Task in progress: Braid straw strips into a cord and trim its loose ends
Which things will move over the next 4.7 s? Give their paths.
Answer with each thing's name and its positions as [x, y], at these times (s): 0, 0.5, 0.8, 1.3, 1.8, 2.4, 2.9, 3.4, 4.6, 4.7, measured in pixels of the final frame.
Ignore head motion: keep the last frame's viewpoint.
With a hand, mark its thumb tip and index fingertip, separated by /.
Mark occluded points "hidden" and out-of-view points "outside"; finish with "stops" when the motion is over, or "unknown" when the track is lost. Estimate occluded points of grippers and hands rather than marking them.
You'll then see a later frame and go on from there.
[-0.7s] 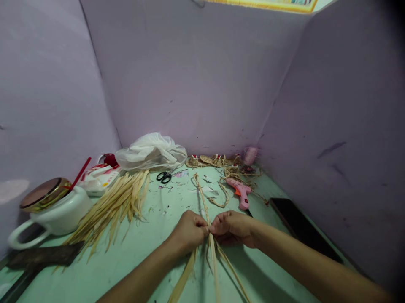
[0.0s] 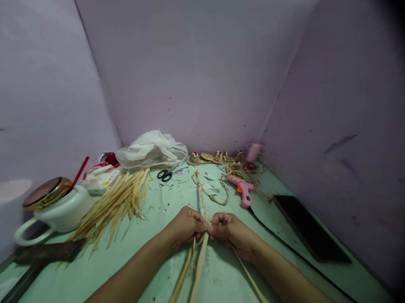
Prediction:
left hand: [212, 226]/[209, 235] [210, 227]/[207, 237] [209, 227]/[204, 237] [213, 255]/[215, 246] [210, 223]/[211, 231] [209, 236]/[207, 242] [208, 237]/[209, 244] [213, 236]/[207, 241] unknown
right hand: [205, 228]/[214, 227] [204, 234]/[214, 230] [208, 227]/[215, 230] [208, 231]/[215, 231] [210, 231]/[215, 230] [212, 233]/[216, 237] [212, 247]/[208, 253] [206, 235]/[208, 239] [205, 239]/[210, 239] [205, 240]/[210, 239]

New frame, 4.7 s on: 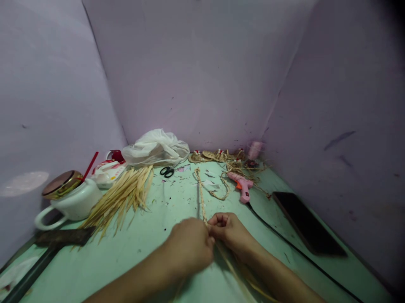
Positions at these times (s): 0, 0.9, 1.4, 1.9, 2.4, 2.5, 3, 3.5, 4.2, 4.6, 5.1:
right hand: [203, 230]/[209, 229] [215, 233]/[213, 236] [210, 246]/[210, 256] [202, 229]/[209, 234] [202, 228]/[210, 233] [202, 229]/[209, 233] [205, 232]/[208, 228] [211, 238]/[211, 242] [208, 223]/[210, 228] [203, 235]/[206, 240] [202, 238]/[206, 238]

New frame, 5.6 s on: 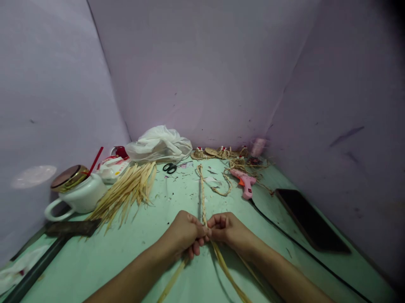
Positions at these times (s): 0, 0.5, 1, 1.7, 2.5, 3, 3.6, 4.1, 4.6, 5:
left hand: [210, 232]/[208, 239] [204, 233]/[203, 241] [205, 238]/[202, 241] [199, 239]/[202, 245] [204, 231]/[205, 235] [201, 244]/[202, 247] [205, 243]/[206, 248] [206, 237]/[203, 241] [199, 245]/[196, 246] [210, 244]/[207, 249]
right hand: [203, 234]/[205, 233] [210, 238]/[210, 247] [210, 229]/[210, 228] [202, 233]/[207, 238] [202, 239]/[206, 233] [211, 240]/[209, 242] [211, 258]/[207, 268] [204, 192]/[201, 199] [196, 187]/[197, 188] [209, 216]/[209, 225]

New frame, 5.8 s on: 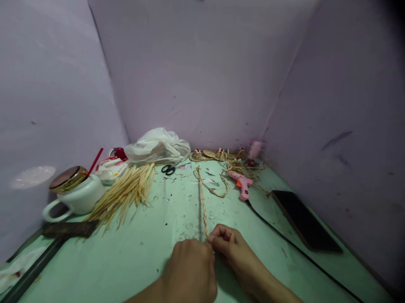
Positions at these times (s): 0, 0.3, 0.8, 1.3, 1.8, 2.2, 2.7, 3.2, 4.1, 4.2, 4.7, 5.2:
left hand: [209, 263]/[209, 263] [208, 230]/[208, 240] [204, 248]/[205, 253] [206, 248]/[210, 253] [205, 249]/[204, 252] [202, 249]/[202, 259] [211, 251]/[206, 269] [203, 254]/[205, 258] [211, 253]/[204, 261] [208, 255]/[204, 263] [209, 276]/[208, 289] [214, 252]/[212, 259]
right hand: [208, 240]/[212, 243] [207, 237]/[212, 244] [211, 244]/[211, 250] [212, 264]/[212, 275] [204, 239]/[211, 251] [207, 245]/[211, 251] [203, 248]/[210, 248] [207, 251]/[210, 257] [207, 244]/[208, 251] [205, 248]/[211, 255] [203, 251]/[207, 255] [203, 254]/[207, 250]

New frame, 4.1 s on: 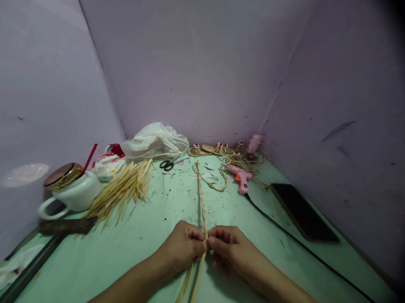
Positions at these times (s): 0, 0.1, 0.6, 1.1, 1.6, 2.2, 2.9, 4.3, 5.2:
left hand: [210, 246]/[203, 254] [207, 248]/[203, 256] [208, 268]/[207, 281] [213, 246]/[211, 253] [200, 253]/[201, 259] [208, 255]/[207, 261] [209, 276]/[206, 288] [209, 255]/[203, 261] [206, 243]/[205, 257]
right hand: [205, 237]/[207, 244] [204, 242]/[210, 249] [201, 244]/[205, 248] [202, 248]/[206, 243] [209, 259]/[209, 270] [207, 232]/[210, 244] [201, 251]/[209, 251] [207, 239]/[213, 249] [201, 254]/[208, 250]

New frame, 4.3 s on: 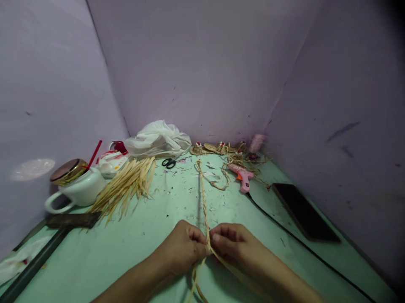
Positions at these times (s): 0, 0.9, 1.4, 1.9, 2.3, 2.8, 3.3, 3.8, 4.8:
braided straw cord: [206, 215] [205, 214] [202, 220] [202, 221] [200, 223] [202, 219] [204, 221] [202, 217] [202, 224]
left hand: [211, 251]/[205, 256] [208, 239]/[207, 253] [200, 253]/[198, 259] [203, 257]/[200, 267] [206, 252]/[196, 258] [198, 257]/[191, 279] [208, 255]/[202, 268] [201, 252]/[199, 260] [208, 256]/[202, 263]
right hand: [209, 235]/[214, 245] [204, 249]/[210, 246] [201, 255]/[207, 248] [208, 273]/[203, 283] [207, 239]/[203, 247] [202, 244]/[207, 252] [206, 252]/[210, 250] [200, 253]/[205, 255] [213, 240]/[211, 250]

